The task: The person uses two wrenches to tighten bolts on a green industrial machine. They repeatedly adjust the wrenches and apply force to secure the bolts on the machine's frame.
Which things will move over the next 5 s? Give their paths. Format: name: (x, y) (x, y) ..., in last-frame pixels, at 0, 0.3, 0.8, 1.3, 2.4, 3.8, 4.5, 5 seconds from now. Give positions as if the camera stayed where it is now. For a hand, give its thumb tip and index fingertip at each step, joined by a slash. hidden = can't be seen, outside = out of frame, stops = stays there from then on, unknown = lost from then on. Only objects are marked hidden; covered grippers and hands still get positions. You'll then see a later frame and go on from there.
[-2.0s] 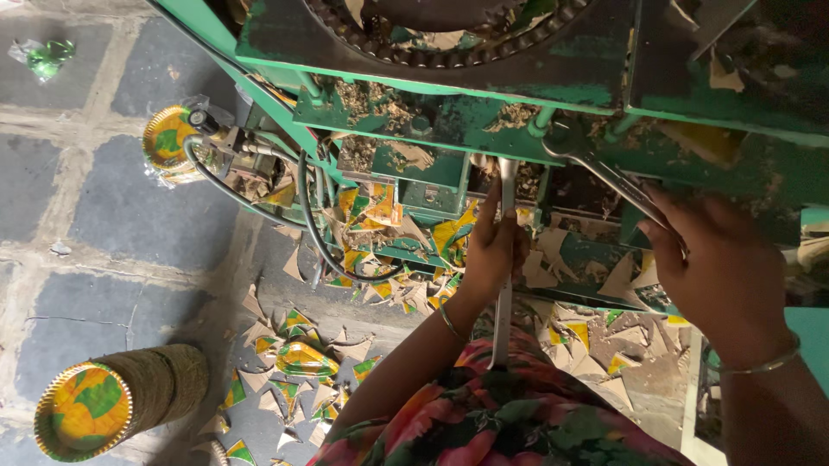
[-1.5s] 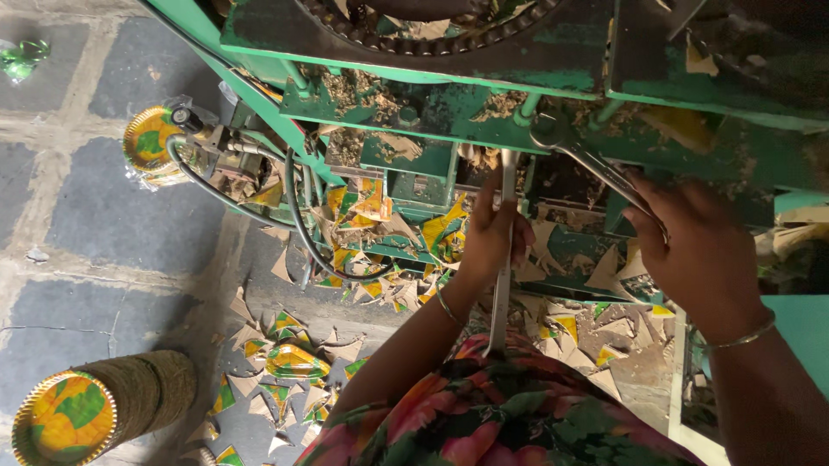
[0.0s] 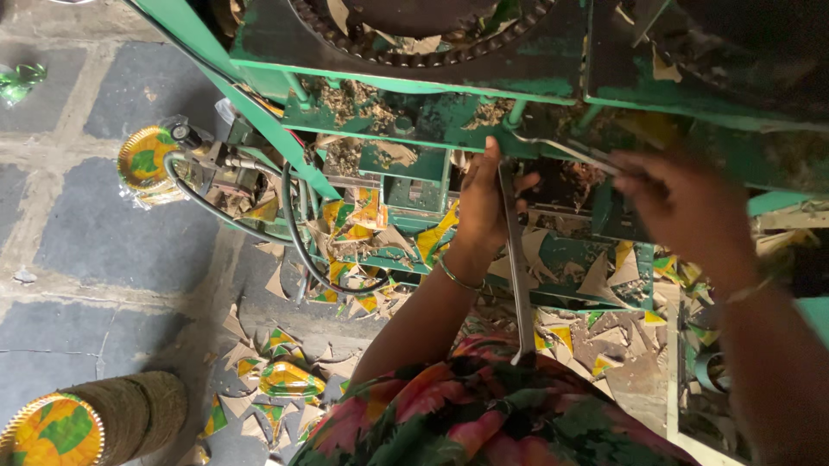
steel open-ended wrench: (596, 158) (542, 202) (600, 178) (540, 192) (593, 152) (599, 149) (510, 200) (495, 236)
left hand: (487, 140)/(501, 156) (489, 140)/(510, 143) (491, 139)/(507, 155) (492, 140)/(513, 149) (492, 140)/(512, 153) (495, 140)/(513, 149) (513, 156)/(501, 137) (484, 167)/(511, 150)
right hand: (618, 185)/(620, 163) (543, 249)/(547, 200) (616, 220)/(610, 178) (538, 227)/(538, 191) (631, 171)/(597, 138) (625, 166)/(610, 142) (492, 217)/(496, 192) (497, 257)/(481, 268)

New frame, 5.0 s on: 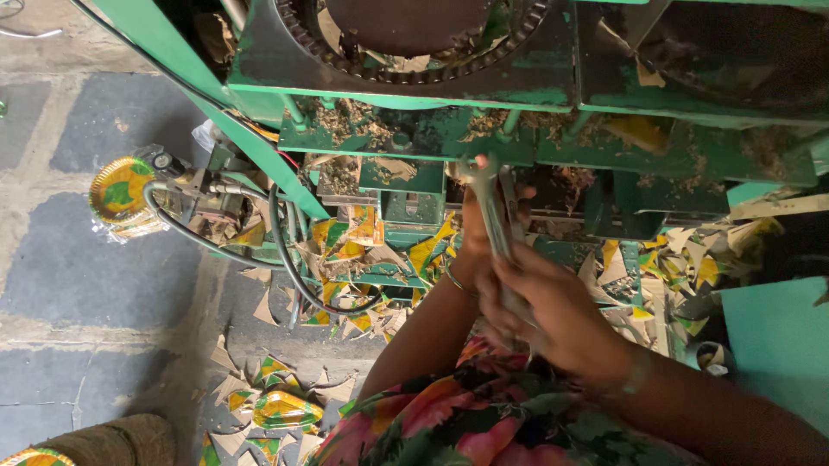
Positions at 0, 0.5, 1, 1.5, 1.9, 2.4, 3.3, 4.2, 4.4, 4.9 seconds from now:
long steel ring wrench: (517, 259) (521, 261) (520, 262) (521, 261) (527, 267) (518, 272) (462, 339) (517, 353) (498, 376) (492, 441)
steel open-ended wrench: (500, 243) (597, 169) (574, 153) (574, 155) (571, 159) (616, 148) (555, 214) stops
left hand: (479, 177)/(503, 159) (478, 154)/(497, 159) (479, 156)/(498, 165) (478, 156)/(496, 166) (483, 150)/(491, 157) (506, 171)/(497, 158) (509, 269)/(522, 268) (511, 246)/(521, 260) (460, 281)/(469, 271) (468, 345)/(470, 344)
right hand: (503, 264)/(488, 275) (615, 196)/(609, 162) (597, 167)/(577, 138) (570, 165)/(597, 159) (566, 165)/(597, 165) (622, 171)/(648, 169) (557, 203)/(547, 191) (546, 200)/(541, 218) (555, 217)/(566, 251) (521, 236)/(537, 246)

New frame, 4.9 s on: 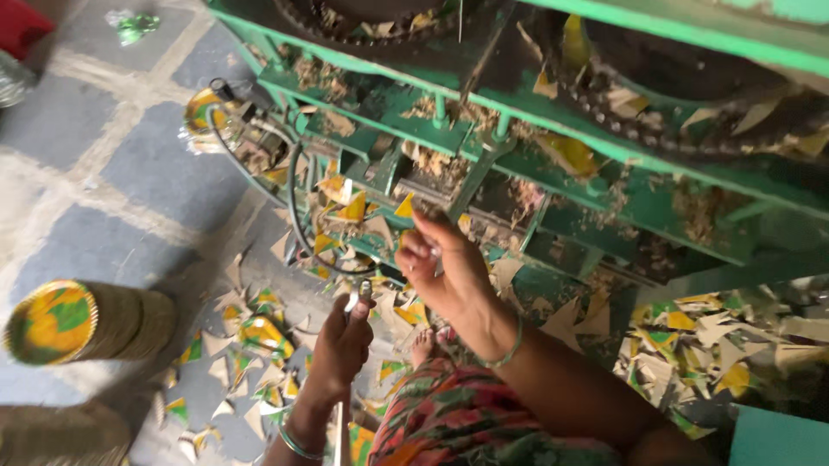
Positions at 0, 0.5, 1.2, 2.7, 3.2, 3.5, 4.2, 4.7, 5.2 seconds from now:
long steel ring wrench: (346, 395) (379, 462) (459, 278) (471, 253) (468, 254) (464, 252) (480, 264) (474, 258) (441, 244)
steel open-ended wrench: (461, 205) (628, 261) (509, 215) (580, 239) (580, 250) (544, 277) (582, 226) (584, 191) (585, 184)
left hand: (362, 305)/(371, 309) (379, 386)/(378, 362) (485, 190)/(489, 165) (506, 169)/(514, 174) (513, 165)/(524, 173) (504, 167)/(516, 170) (498, 177)/(506, 156) (494, 192)/(498, 154) (476, 207)/(489, 163)
right hand: (420, 215)/(434, 230) (636, 320)/(627, 339) (503, 259)/(522, 216) (595, 281)/(593, 240) (592, 293)/(610, 263) (547, 306)/(559, 291) (604, 260)/(618, 239) (601, 218)/(607, 196) (618, 215)/(615, 184)

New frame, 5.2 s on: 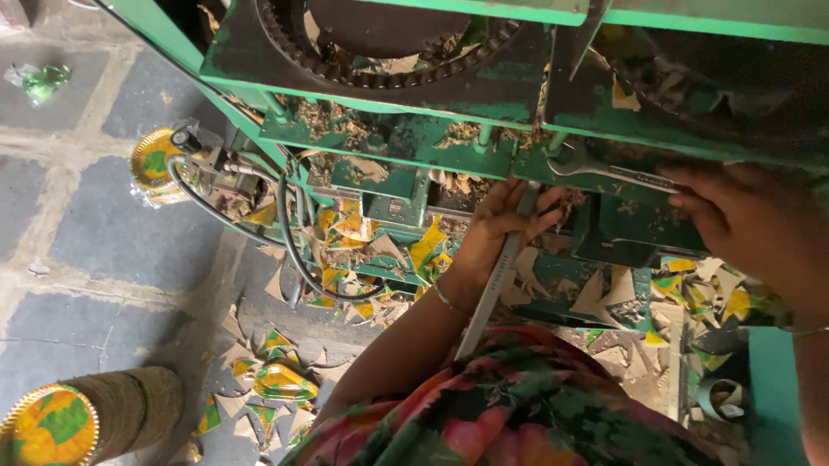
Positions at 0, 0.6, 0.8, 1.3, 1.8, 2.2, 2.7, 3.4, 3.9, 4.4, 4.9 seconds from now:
long steel ring wrench: (500, 269) (488, 262) (493, 265) (498, 264) (497, 268) (496, 267) (498, 267) (499, 273) (498, 271) (498, 267) (486, 293)
steel open-ended wrench: (635, 177) (644, 205) (631, 186) (635, 177) (585, 257) (646, 183) (633, 174) (656, 230) (631, 178) (638, 214) (506, 223)
left hand: (530, 225)/(531, 176) (530, 188)/(536, 172) (524, 186)/(537, 182) (529, 180)/(544, 167) (530, 186)/(539, 166) (528, 181)/(541, 165) (530, 179)/(545, 172) (532, 186)/(541, 159) (531, 182)/(546, 166) (529, 182)/(547, 171) (513, 186)/(538, 160)
right hand: (680, 204)/(666, 172) (667, 235)/(671, 201) (662, 211)/(665, 182) (679, 207)/(660, 177) (619, 307)/(615, 262) (681, 208)/(666, 179) (685, 199)/(659, 178) (675, 262)/(680, 224) (664, 207)/(651, 176) (660, 248)/(658, 214) (494, 249)/(491, 235)

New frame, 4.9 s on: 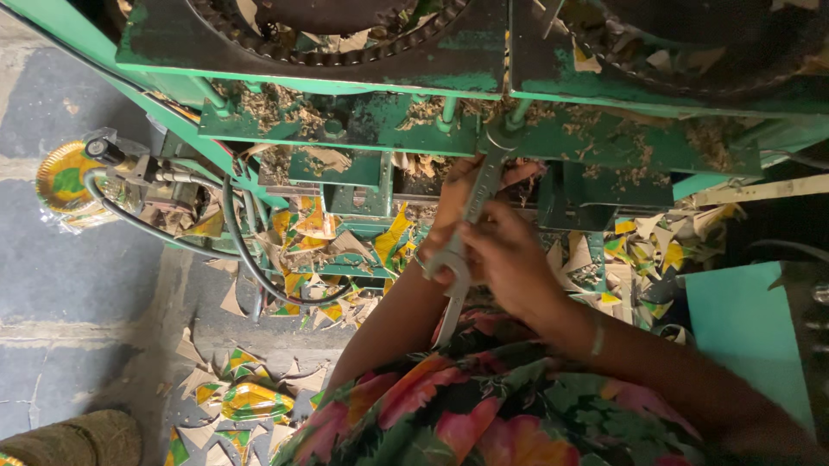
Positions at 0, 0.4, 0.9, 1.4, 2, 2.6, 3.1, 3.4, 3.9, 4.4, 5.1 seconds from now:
long steel ring wrench: (465, 274) (464, 278) (471, 249) (481, 250) (471, 252) (470, 257) (452, 256) (450, 256) (441, 259) (443, 260) (538, 327)
steel open-ended wrench: (477, 201) (451, 180) (624, 239) (638, 175) (669, 190) (759, 202) (748, 208) (787, 207) (785, 228) (733, 219) (725, 222)
left hand: (479, 163)/(500, 134) (464, 182)/(502, 153) (494, 155)/(509, 141) (500, 149)/(503, 149) (491, 155)/(504, 158) (489, 162)/(491, 168) (480, 164)/(485, 167) (481, 163)/(482, 169) (475, 165)/(477, 176) (465, 170)/(472, 183) (599, 320)/(596, 321)
right hand: (469, 229)/(463, 215) (439, 182)/(434, 172) (630, 248)/(598, 256) (650, 198)/(637, 161) (701, 231)/(691, 183) (752, 250)/(776, 192) (735, 255)/(768, 198) (801, 236)/(797, 184) (785, 269)/(796, 217) (726, 262)/(749, 200) (737, 268)/(733, 274)

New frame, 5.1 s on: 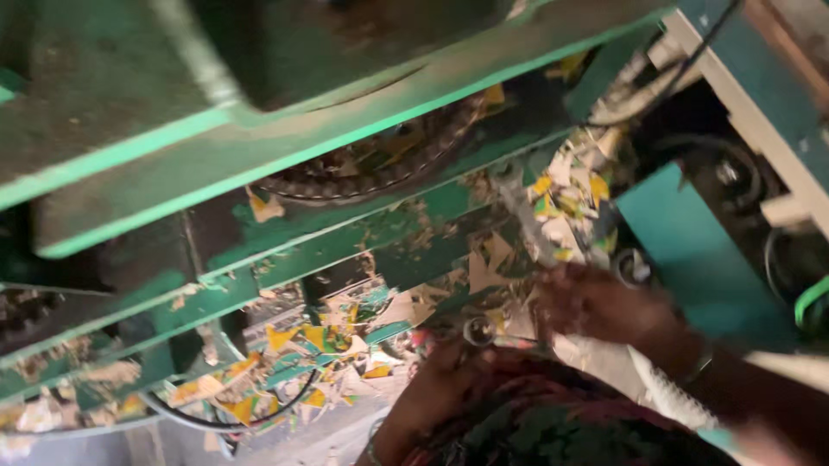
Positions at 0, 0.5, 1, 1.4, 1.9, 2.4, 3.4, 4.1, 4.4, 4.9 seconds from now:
long steel ring wrench: (434, 395) (589, 369) (608, 389) (576, 398) (587, 411) (605, 409) (635, 324) (552, 398) (531, 384) (544, 334)
steel open-ended wrench: (531, 236) (583, 210) (511, 244) (538, 233) (542, 233) (544, 237) (645, 179) (495, 251) (573, 215) (608, 186)
left hand: (486, 360)/(487, 357) (577, 300)/(574, 304) (600, 337)/(588, 331) (541, 340)/(530, 325) (530, 366)/(536, 353) (561, 346)/(527, 333) (600, 219)/(585, 238) (514, 322)/(518, 315) (508, 312)/(512, 313) (513, 245)/(519, 242)
right hand: (558, 276)/(558, 284) (609, 223)/(618, 245) (504, 256)/(516, 279) (536, 222)/(565, 259) (529, 231)/(563, 259) (547, 283)/(565, 265) (667, 174)/(649, 211) (487, 258)/(489, 278) (580, 219)/(599, 226) (628, 192)/(614, 210)

